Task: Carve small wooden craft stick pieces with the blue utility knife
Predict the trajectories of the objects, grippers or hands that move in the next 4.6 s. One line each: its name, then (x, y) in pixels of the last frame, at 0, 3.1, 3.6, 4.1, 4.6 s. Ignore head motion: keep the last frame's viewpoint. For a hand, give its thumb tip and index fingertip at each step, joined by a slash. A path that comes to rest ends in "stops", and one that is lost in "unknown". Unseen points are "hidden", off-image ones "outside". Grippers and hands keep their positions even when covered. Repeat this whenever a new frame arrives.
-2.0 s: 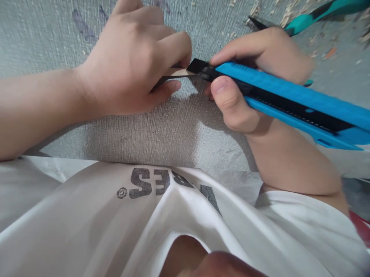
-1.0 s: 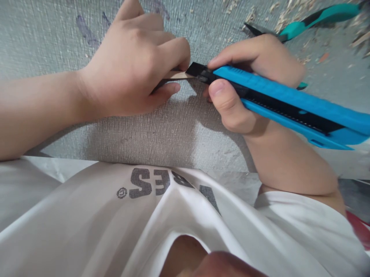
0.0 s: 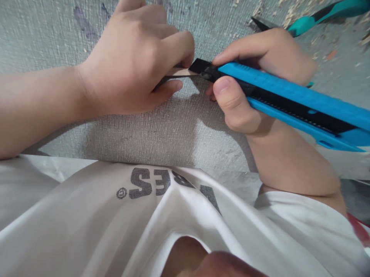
left hand: (182, 82)/(178, 60) (181, 80)/(166, 60) (187, 79)/(177, 59) (183, 82)/(181, 60) (186, 82)/(180, 61)
right hand: (223, 80)/(198, 66) (220, 78)/(212, 59) (224, 80)/(201, 65) (218, 86)/(200, 67) (222, 84)/(200, 68)

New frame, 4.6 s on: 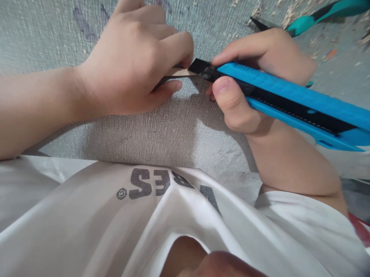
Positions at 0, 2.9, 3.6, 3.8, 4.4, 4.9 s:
left hand: (185, 82)/(179, 61) (181, 65)/(165, 63) (184, 71)/(174, 61) (182, 75)/(176, 61) (174, 79)/(178, 63) (177, 80)/(178, 63)
right hand: (221, 84)/(199, 68) (215, 82)/(209, 61) (221, 83)/(201, 65) (222, 82)/(200, 64) (216, 86)/(206, 68) (213, 84)/(205, 67)

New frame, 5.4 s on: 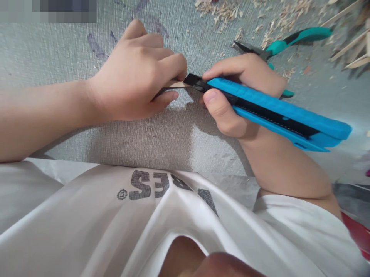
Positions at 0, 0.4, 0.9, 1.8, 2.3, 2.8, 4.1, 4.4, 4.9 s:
right hand: (205, 96)/(199, 81) (202, 99)/(200, 82) (202, 103)/(198, 84) (201, 100)/(195, 83) (200, 101)/(196, 82) (203, 100)/(198, 81) (207, 95)/(196, 80) stops

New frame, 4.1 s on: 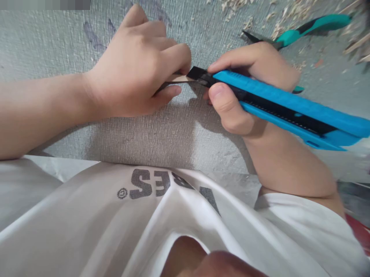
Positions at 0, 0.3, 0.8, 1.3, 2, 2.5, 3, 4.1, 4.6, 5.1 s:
left hand: (178, 86)/(174, 69) (180, 86)/(175, 69) (176, 85)/(178, 68) (173, 86)/(178, 69) (181, 77)/(175, 67) (176, 85)/(178, 69) stops

